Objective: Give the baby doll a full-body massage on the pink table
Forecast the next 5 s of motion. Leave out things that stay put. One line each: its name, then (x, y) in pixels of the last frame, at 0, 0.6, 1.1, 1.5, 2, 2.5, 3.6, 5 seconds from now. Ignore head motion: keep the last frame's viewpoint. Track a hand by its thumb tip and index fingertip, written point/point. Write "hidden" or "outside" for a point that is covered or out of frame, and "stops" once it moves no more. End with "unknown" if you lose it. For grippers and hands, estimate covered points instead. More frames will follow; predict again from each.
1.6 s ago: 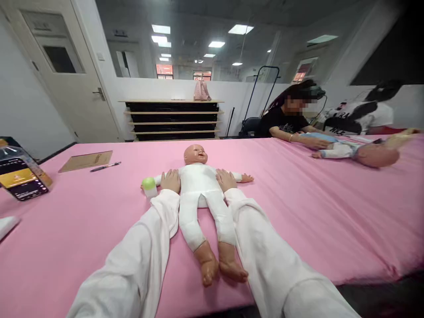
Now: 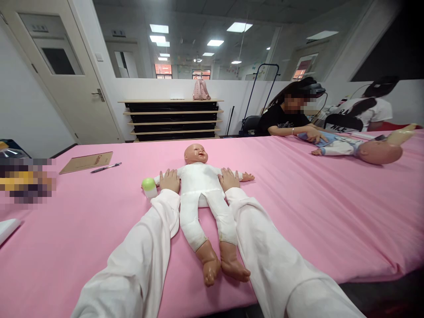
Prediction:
left hand: (177, 176)/(177, 170) (180, 175)/(180, 167) (178, 173)/(173, 162) (177, 176)/(176, 170) (172, 175)/(169, 171) (172, 176)/(169, 171) (199, 203)/(201, 189) (190, 276)/(203, 274)
right hand: (220, 175)/(221, 169) (217, 175)/(216, 169) (223, 172)/(224, 161) (221, 175)/(221, 170) (208, 184)/(204, 174) (223, 256)/(209, 256) (214, 220)/(205, 205) (219, 210)/(210, 203)

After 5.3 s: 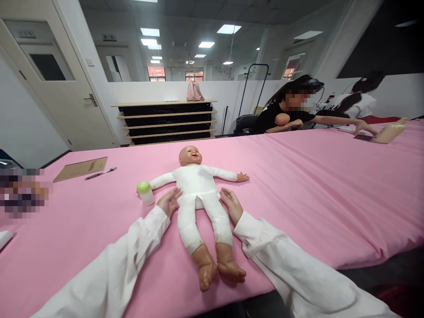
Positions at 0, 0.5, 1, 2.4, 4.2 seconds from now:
left hand: (174, 191)/(177, 189) (172, 179)/(173, 176) unknown
right hand: (221, 193)/(222, 188) (221, 173)/(215, 172) (236, 171)/(233, 168) (215, 154)/(220, 149) (221, 184)/(219, 173)

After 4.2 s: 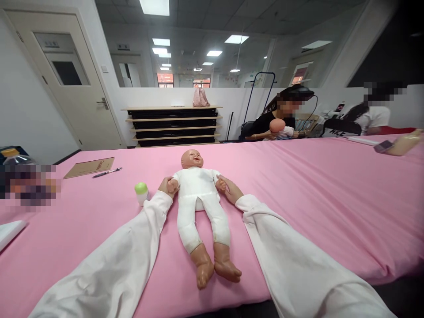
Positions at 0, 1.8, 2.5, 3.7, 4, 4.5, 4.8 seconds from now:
left hand: (177, 186)/(174, 177) (172, 193)/(176, 184) (179, 172)/(172, 166) (175, 183)/(174, 181) (175, 184)/(177, 184) (176, 187)/(176, 181) unknown
right hand: (222, 188)/(219, 177) (220, 176)/(218, 175) (219, 167)/(225, 160) unknown

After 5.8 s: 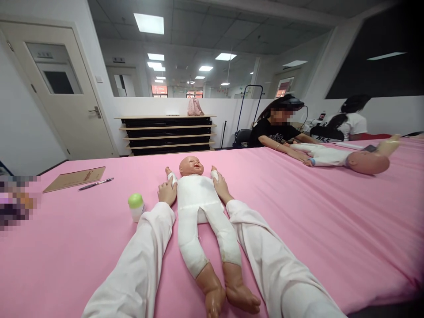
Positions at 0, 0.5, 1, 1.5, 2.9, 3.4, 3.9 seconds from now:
left hand: (175, 183)/(172, 177) (174, 185)/(162, 173) (172, 190)/(177, 189) (169, 179)/(165, 172) (170, 184)/(166, 177) unknown
right hand: (214, 178)/(213, 172) (215, 182)/(222, 168) (220, 190)/(219, 181) (220, 174)/(229, 168) unknown

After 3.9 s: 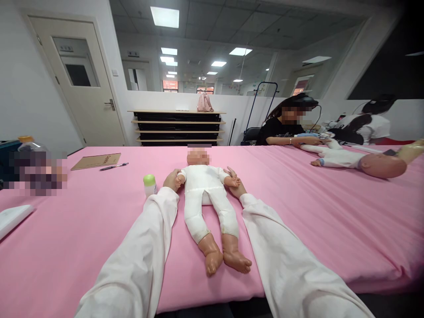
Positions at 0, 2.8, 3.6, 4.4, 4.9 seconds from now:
right hand: (225, 180)/(223, 170) (223, 173)/(228, 163) (219, 167)/(221, 165) unknown

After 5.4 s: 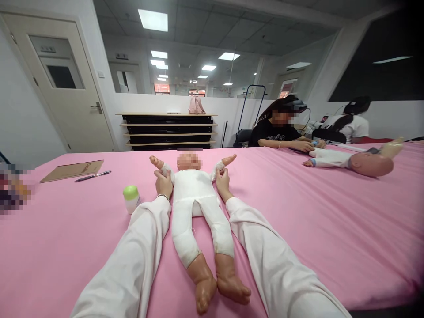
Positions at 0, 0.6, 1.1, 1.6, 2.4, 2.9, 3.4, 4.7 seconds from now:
left hand: (169, 170)/(163, 170) (172, 172)/(173, 172) (171, 181)/(163, 171) (171, 193)/(173, 183) (172, 172)/(167, 168) (173, 172)/(173, 175) (169, 181)/(164, 173) (171, 171)/(174, 170)
right hand: (219, 168)/(220, 171) (212, 173)/(216, 169) (215, 181)/(219, 171) (222, 197)/(216, 186) (216, 169)/(217, 169) (212, 172)/(213, 169) (216, 181)/(223, 166) (219, 168)/(220, 167)

